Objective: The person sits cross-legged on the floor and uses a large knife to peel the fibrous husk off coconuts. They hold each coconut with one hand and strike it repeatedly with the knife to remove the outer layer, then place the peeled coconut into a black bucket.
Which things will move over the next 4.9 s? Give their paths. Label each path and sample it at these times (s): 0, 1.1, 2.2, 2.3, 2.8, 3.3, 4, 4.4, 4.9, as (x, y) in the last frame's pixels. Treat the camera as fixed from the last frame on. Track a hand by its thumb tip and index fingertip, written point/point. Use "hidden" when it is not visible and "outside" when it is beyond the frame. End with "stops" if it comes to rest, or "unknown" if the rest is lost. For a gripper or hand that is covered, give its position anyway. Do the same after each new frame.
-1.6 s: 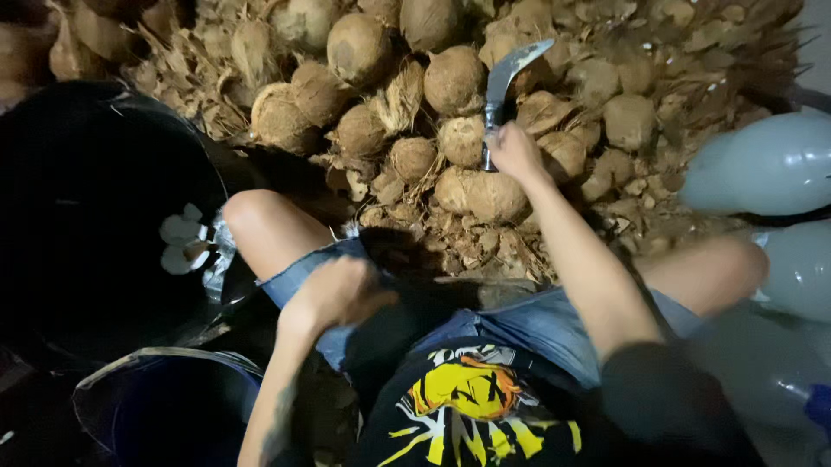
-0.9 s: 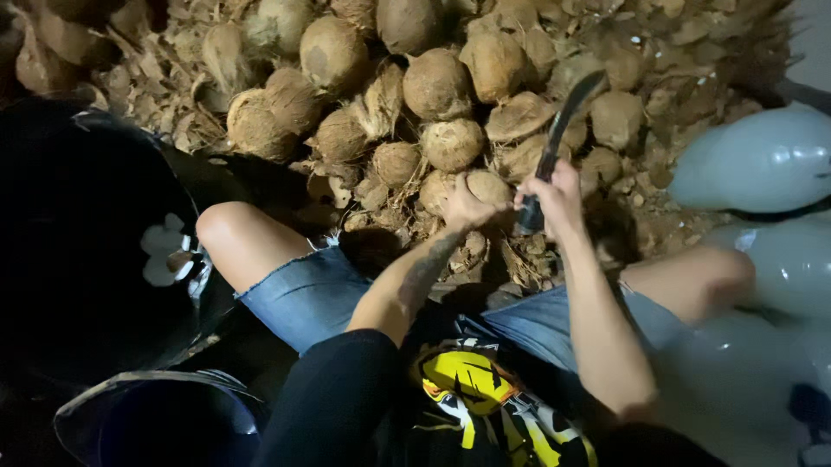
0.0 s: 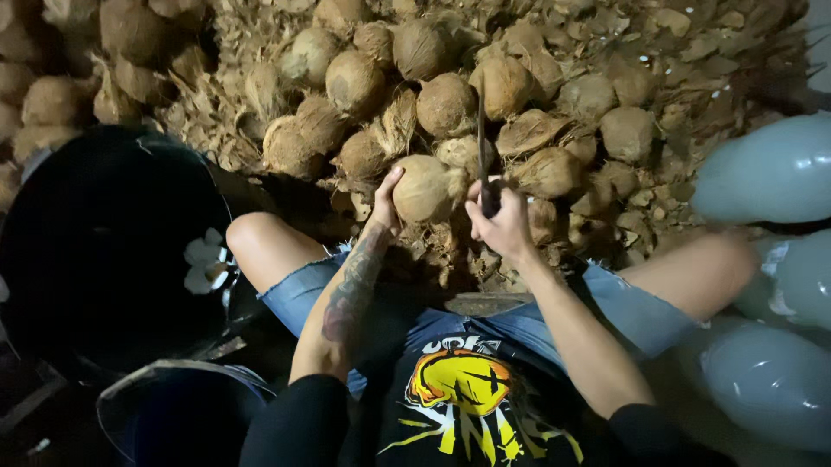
large curved knife: (483, 145) (494, 191) (591, 148) (584, 119) (522, 187) (479, 219) (448, 231) (445, 239) (475, 253)
brown coconut: (423, 189) (410, 192) (425, 202) (424, 201) (412, 183) (405, 193) stops
left hand: (404, 170)/(415, 162) (383, 176)/(403, 167) (417, 189)/(427, 187) (417, 191)/(424, 183) (377, 161)/(399, 157) (385, 170)/(406, 172) (397, 179)/(412, 182) (394, 175)/(410, 179) (382, 176)/(406, 179)
right hand: (466, 210)/(471, 208) (464, 234)/(468, 229) (557, 164)/(568, 156) (538, 162)/(571, 137) (488, 216)/(494, 230) (447, 269)/(449, 271) (458, 297)/(470, 321) (459, 296)/(468, 300) (464, 285)/(465, 281)

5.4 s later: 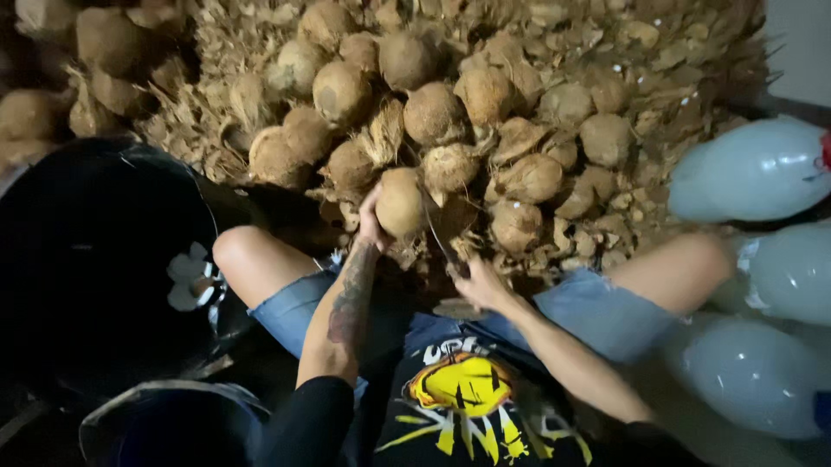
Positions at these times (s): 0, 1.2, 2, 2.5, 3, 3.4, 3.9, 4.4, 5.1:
large curved knife: (439, 239) (442, 235) (445, 240) (470, 258) (448, 242) (458, 241) (467, 260) (440, 239) (450, 257)
left hand: (382, 183)/(402, 185) (379, 183)/(405, 185) (361, 186)/(385, 183) (354, 181)/(385, 178) (371, 183)/(394, 183) (360, 186)/(385, 178) (370, 182)/(392, 183) (383, 183)/(401, 185) (373, 185)/(397, 179)
right hand: (453, 289)/(460, 282) (458, 299)/(469, 310) (451, 295)/(458, 312) (465, 296)/(473, 304) (457, 298)/(467, 311) (453, 312)/(467, 327) (463, 295)/(472, 305) (458, 289)/(468, 298) (453, 339)/(465, 348)

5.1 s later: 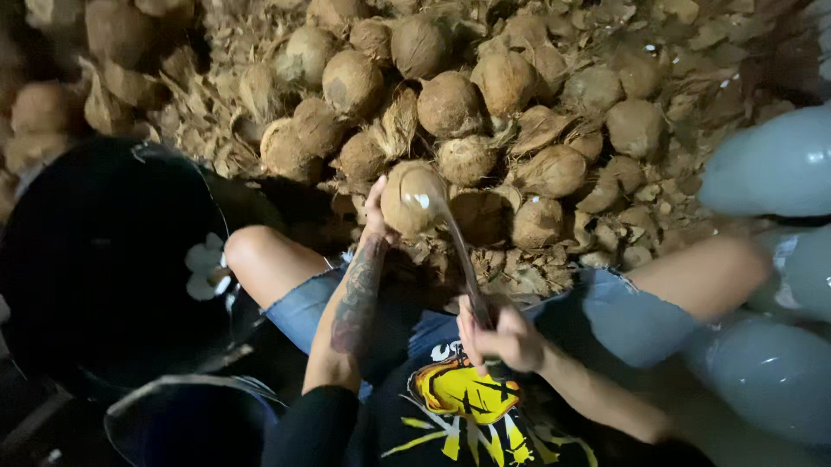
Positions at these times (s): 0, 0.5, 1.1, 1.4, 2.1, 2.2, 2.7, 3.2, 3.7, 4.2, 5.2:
large curved knife: (465, 262) (471, 241) (478, 224) (478, 250) (472, 260) (457, 236) (481, 249) (462, 236) (443, 238) (472, 239) (559, 255)
left hand: (386, 179)/(411, 171) (377, 177)/(404, 173) (373, 173)/(396, 167) (383, 179)/(407, 171) (381, 182)/(399, 173) (376, 183)/(397, 175) (366, 176)/(397, 175) (395, 179)/(409, 176) (388, 179)/(399, 165) (382, 175)/(406, 175) (381, 176)/(402, 173)
right hand: (467, 348)/(479, 358) (478, 295)/(483, 311) (483, 291)/(491, 313) (466, 289)/(468, 283) (461, 293)/(471, 312) (467, 294)/(478, 305) (474, 292)/(478, 300) (473, 293)/(480, 305) (444, 307)/(454, 322) (458, 298)/(467, 304) (478, 287)/(484, 296)

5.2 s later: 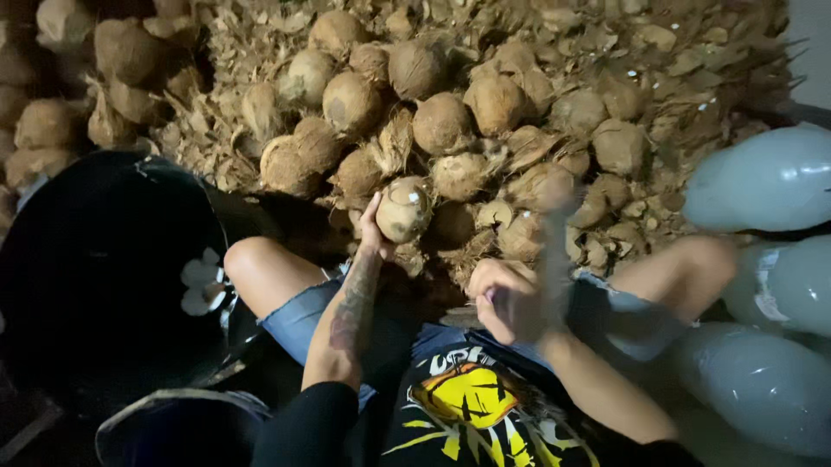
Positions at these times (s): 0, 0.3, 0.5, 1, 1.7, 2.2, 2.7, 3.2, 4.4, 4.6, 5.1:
large curved knife: (551, 266) (479, 266) (521, 225) (458, 253) (538, 354) (548, 287) (513, 234) (475, 242) (558, 280) (446, 244) (446, 233)
left hand: (380, 190)/(399, 188) (372, 184)/(397, 182) (378, 186)/(403, 186) (377, 185)/(402, 183) (380, 188)/(403, 185) (380, 192)/(401, 191) (393, 194)/(410, 195) (378, 188)/(400, 190) (383, 192)/(403, 192) (381, 190)/(399, 187) (404, 196)/(413, 192)
right hand: (473, 297)/(479, 306) (470, 295)/(471, 291) (476, 294)/(478, 300) (453, 298)/(467, 329) (465, 297)/(470, 299) (468, 299)/(473, 302) (474, 296)/(482, 305) (459, 309)/(472, 321) (470, 297)/(489, 306) (455, 299)/(464, 317) (449, 300)/(455, 311)

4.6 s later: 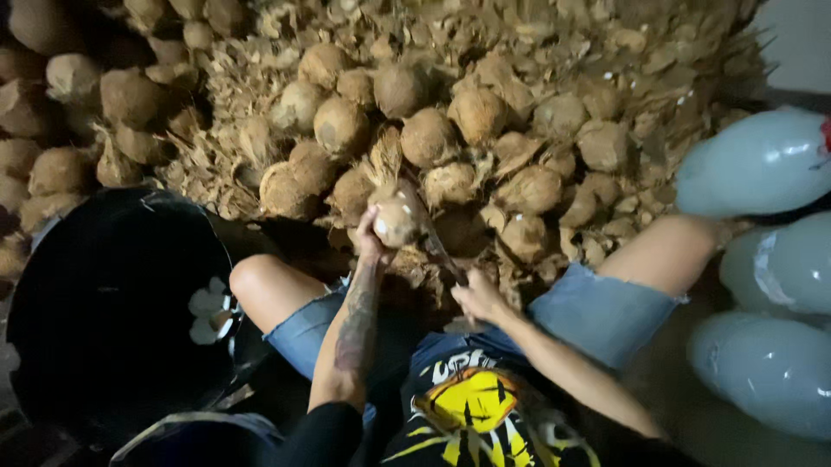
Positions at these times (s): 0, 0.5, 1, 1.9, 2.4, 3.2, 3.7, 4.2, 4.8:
large curved knife: (439, 249) (437, 237) (441, 235) (544, 226) (443, 236) (541, 320) (522, 290) (495, 223) (535, 285)
brown coconut: (396, 215) (411, 218) (403, 214) (402, 221) (397, 219) (397, 225) (404, 223) (407, 229) (404, 235)
left hand: (374, 203)/(392, 200) (396, 207)/(406, 203) (375, 204)/(399, 204) (380, 207)/(398, 204) (369, 207)/(392, 207) (375, 210)/(387, 206) (385, 200)/(403, 207) (388, 211)/(407, 214) (385, 213)/(403, 213)
right hand: (452, 302)/(461, 318) (445, 302)/(451, 312) (463, 292)/(475, 304) (470, 291)/(484, 299) (456, 296)/(466, 315) (454, 291)/(467, 301) (458, 294)/(462, 292) (460, 292)/(467, 306) (462, 294)/(474, 305)

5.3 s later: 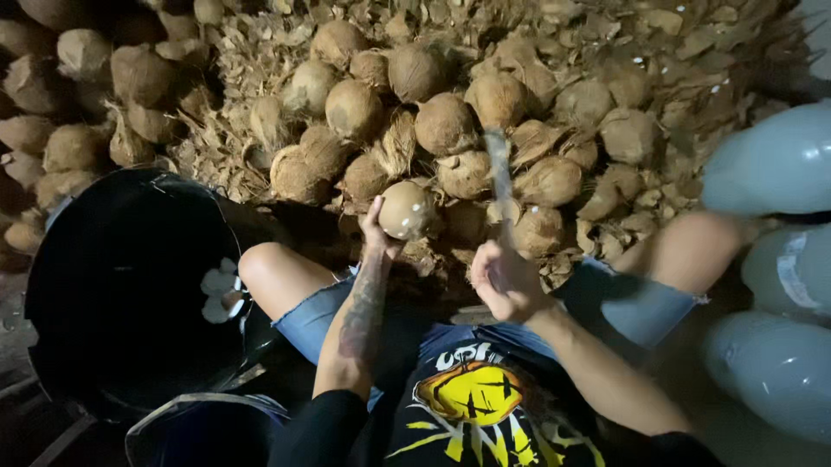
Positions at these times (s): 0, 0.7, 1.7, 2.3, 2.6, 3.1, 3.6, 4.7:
large curved knife: (504, 210) (436, 242) (444, 245) (472, 260) (499, 221) (472, 235) (470, 218) (459, 244)
brown coconut: (406, 210) (399, 201) (406, 207) (411, 211) (409, 206) (406, 213) (390, 203) (413, 212)
left hand: (376, 195)/(397, 195) (376, 195)/(393, 187) (380, 192)/(401, 188) (386, 194)/(408, 192) (381, 190)/(405, 185) (376, 193)/(404, 189) (349, 199)/(384, 188) (393, 197)/(401, 184)
right hand: (470, 276)/(476, 290) (451, 305)/(456, 312) (459, 289)/(458, 285) (466, 284)/(469, 286) (470, 287)/(479, 296) (470, 286)/(475, 297) (477, 281)/(486, 307) (466, 294)/(477, 311)

